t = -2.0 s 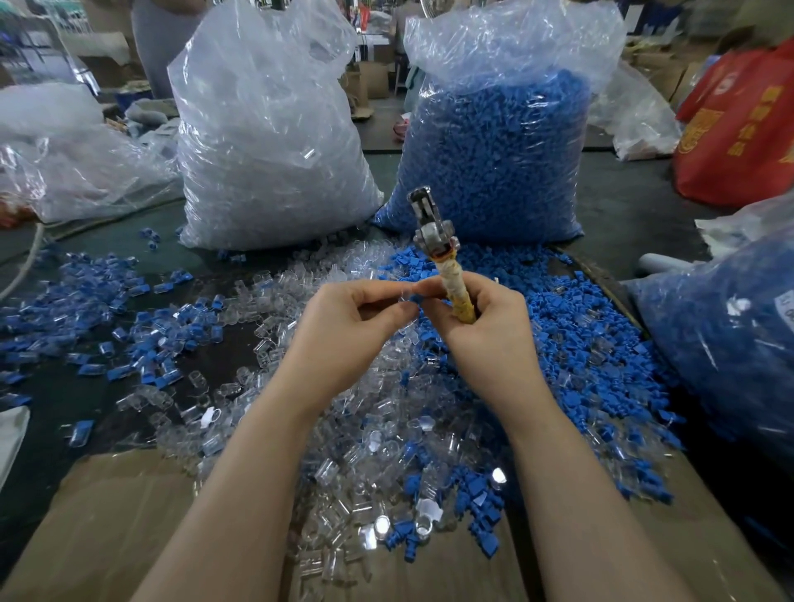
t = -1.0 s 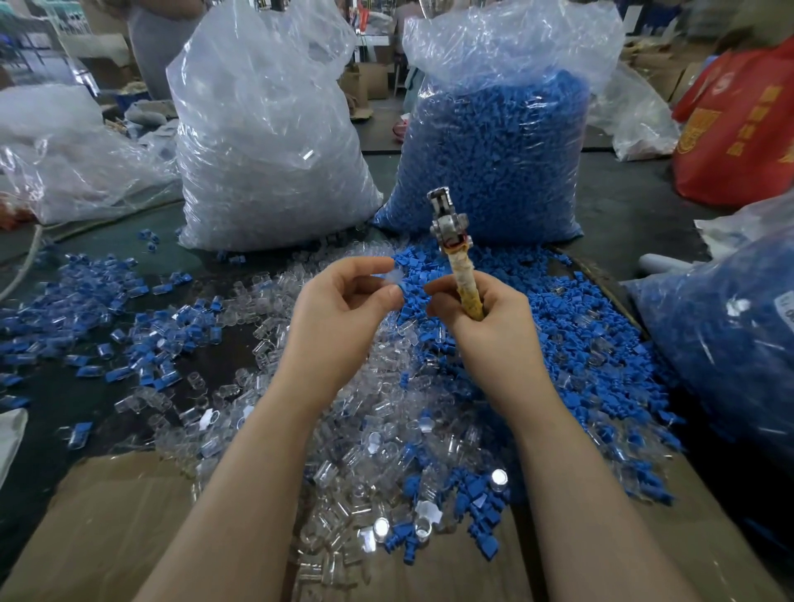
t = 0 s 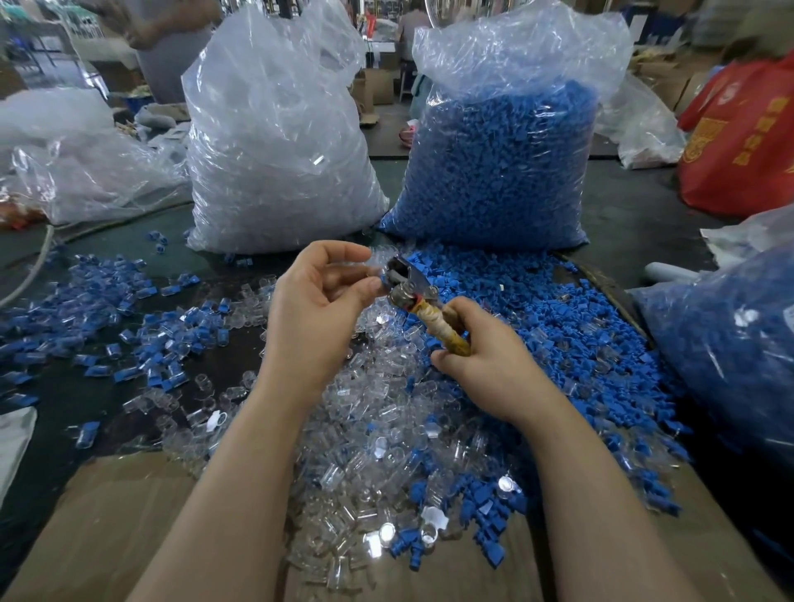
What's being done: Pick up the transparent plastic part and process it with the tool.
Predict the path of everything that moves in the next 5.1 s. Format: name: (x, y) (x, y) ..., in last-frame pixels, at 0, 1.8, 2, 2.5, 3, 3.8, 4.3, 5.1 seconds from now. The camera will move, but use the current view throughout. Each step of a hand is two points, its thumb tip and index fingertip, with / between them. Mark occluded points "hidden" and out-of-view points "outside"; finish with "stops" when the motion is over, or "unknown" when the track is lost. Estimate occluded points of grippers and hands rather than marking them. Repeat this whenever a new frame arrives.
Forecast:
metal pliers with yellow taped handle: (424, 309) (442, 316) (443, 319) (435, 332) (435, 327) (471, 258) (450, 265) (452, 265)
transparent plastic part: hidden hidden hidden hidden (348, 332) (402, 303) (416, 306) (414, 299)
left hand: (375, 283)/(370, 257) (199, 296)/(215, 284) (284, 283)/(290, 280) (333, 348)/(355, 338) (345, 321)/(349, 325) (402, 310)/(400, 299) (418, 321)/(417, 302) (408, 312)/(414, 296)
right hand: (430, 350)/(441, 337) (457, 341)/(471, 342) (466, 346)/(480, 345) (466, 354)/(470, 352) (461, 348)/(471, 348) (437, 301)/(439, 297) (430, 305)/(431, 306) (427, 302)/(424, 296)

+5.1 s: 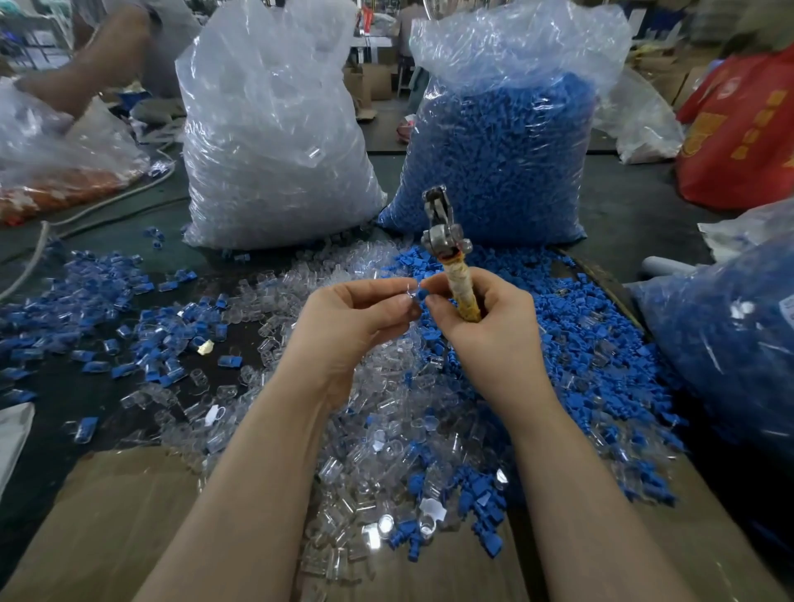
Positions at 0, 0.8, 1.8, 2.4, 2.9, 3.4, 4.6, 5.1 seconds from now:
metal pliers with yellow taped handle: (452, 258) (444, 263) (444, 266) (447, 264) (435, 296) (427, 303) (453, 295) (431, 317)
transparent plastic part: (413, 293) (410, 294) (413, 288) (413, 284) (381, 267) (386, 271) hidden hidden
left hand: (408, 306)/(413, 290) (415, 310)/(419, 292) (417, 296)/(418, 275) (418, 295)/(416, 273) (387, 280)/(377, 253) (387, 283)/(377, 254) (193, 307)/(206, 294) (267, 272)/(278, 268)
right hand: (426, 296)/(424, 289) (423, 300)/(420, 296) (421, 296)/(431, 308) (425, 293)/(435, 309) (424, 334)/(431, 332) (423, 345)/(431, 337) (473, 316)/(469, 311) (445, 339)/(457, 346)

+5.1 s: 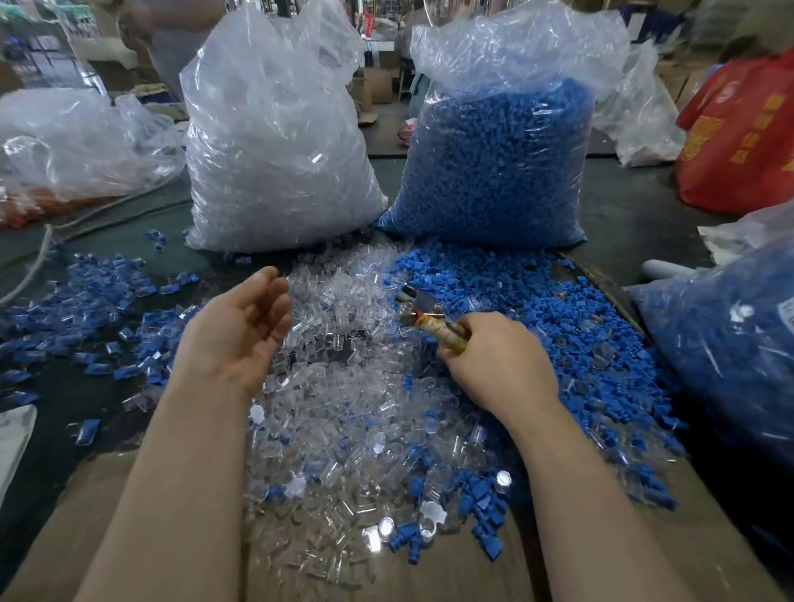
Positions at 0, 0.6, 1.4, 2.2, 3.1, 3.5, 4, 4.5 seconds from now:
metal pliers with yellow taped handle: (431, 320) (436, 311) (424, 325) (457, 278) (434, 287) (446, 273) (439, 276) (436, 279)
transparent plastic part: hidden hidden (351, 317) (377, 301) (401, 318) (408, 310) stops
left hand: (268, 275)/(278, 271) (335, 334)/(342, 327) (360, 320)/(356, 310) (380, 313)/(376, 290) (409, 328)/(415, 302) (414, 325)/(414, 303) (413, 316)/(416, 297) (407, 317)/(409, 298)
right hand: (445, 342)/(457, 348) (451, 336)/(459, 344) (439, 340)/(452, 344) (442, 314)/(445, 320) (419, 316)/(441, 329) (423, 307)/(428, 314) (418, 312)/(422, 316) (417, 311)/(423, 320)

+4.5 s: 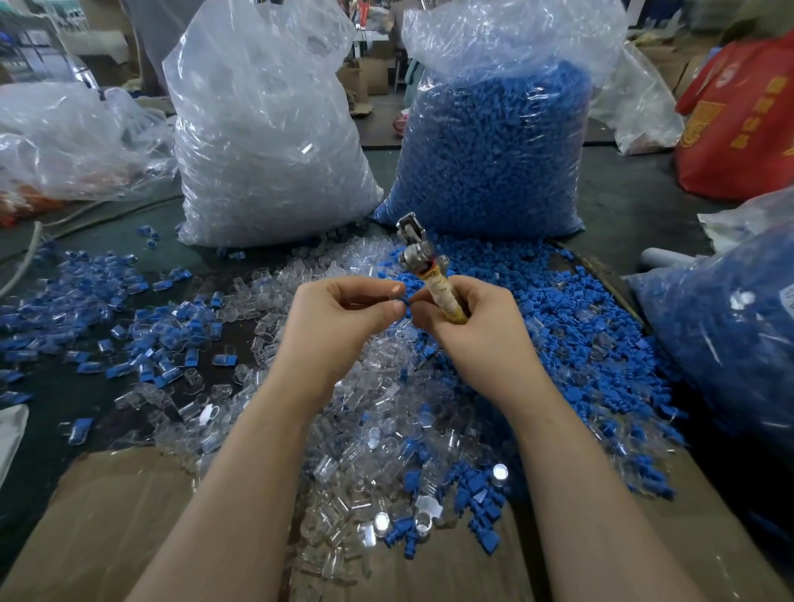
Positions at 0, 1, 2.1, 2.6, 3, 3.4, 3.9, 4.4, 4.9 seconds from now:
metal pliers with yellow taped handle: (431, 271) (420, 306) (430, 306) (447, 298) (433, 316) (435, 321) (431, 319) (451, 275) (481, 250)
transparent plastic part: (398, 298) (376, 275) (284, 271) hidden hidden hidden hidden hidden hidden
transparent plastic part: hidden hidden hidden hidden hidden hidden hidden (363, 315) (407, 288)
left hand: (402, 309)/(403, 290) (380, 293)/(370, 268) (283, 272)/(291, 273) (155, 310)/(195, 291) (286, 279)/(295, 282) (323, 346)/(344, 342) (330, 350)/(341, 346) (366, 316)/(362, 308) (409, 298)/(401, 280)
right hand: (412, 303)/(418, 312) (414, 342)/(421, 335) (447, 323)/(438, 300) (460, 318)/(468, 325) (450, 339)/(464, 335) (440, 345)/(463, 350) (451, 336)/(464, 340) (445, 301)/(460, 320) (444, 274)/(445, 284)

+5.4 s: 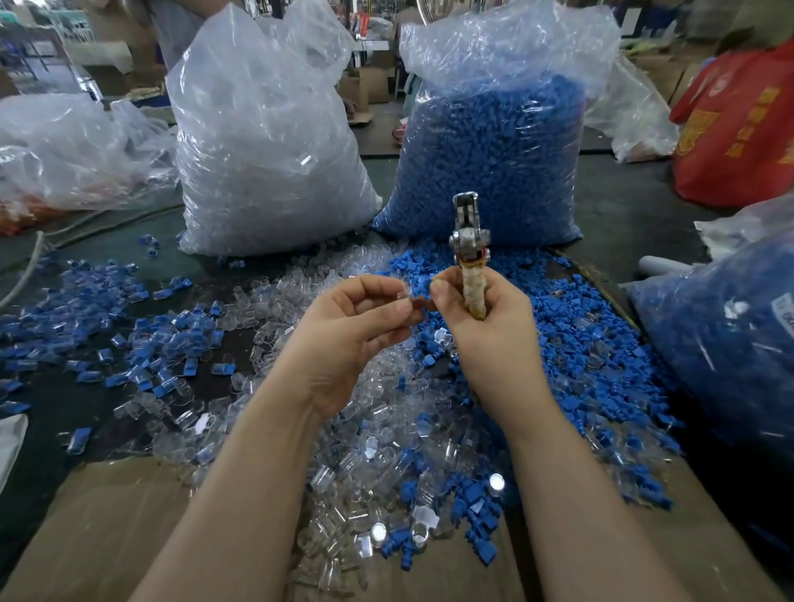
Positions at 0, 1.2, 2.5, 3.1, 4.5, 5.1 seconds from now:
metal pliers with yellow taped handle: (471, 257) (439, 272) (432, 305) (427, 315) (451, 304) (417, 341)
transparent plastic part: (408, 295) (402, 291) (385, 279) (387, 288) hidden hidden
left hand: (411, 310)/(406, 287) (411, 305)/(404, 285) (392, 293)/(384, 267) (391, 299)/(385, 262) (170, 318)/(187, 305) (302, 304)/(308, 304)
right hand: (431, 282)/(431, 289) (414, 298)/(417, 305) (420, 337)/(427, 334) (427, 345)/(427, 340) (464, 319)/(463, 323) (438, 351)/(443, 354)

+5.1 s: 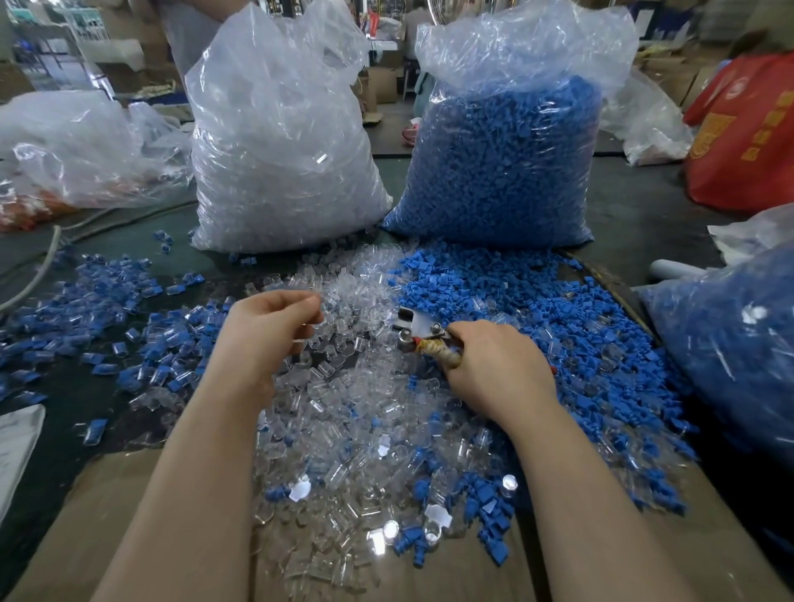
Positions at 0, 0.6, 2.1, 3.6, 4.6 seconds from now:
metal pliers with yellow taped handle: (428, 341) (438, 322) (456, 276) (441, 313) (440, 316)
transparent plastic part: hidden (338, 347) (417, 303) (404, 285) (406, 287)
left hand: (315, 303)/(321, 303) (331, 346)/(337, 336) (417, 315)/(420, 293) (407, 298)/(398, 261) (408, 299)/(399, 256)
right hand: (449, 352)/(454, 355) (440, 335)/(466, 347) (428, 299)/(437, 307) (433, 343)/(434, 334) (452, 347)/(439, 337)

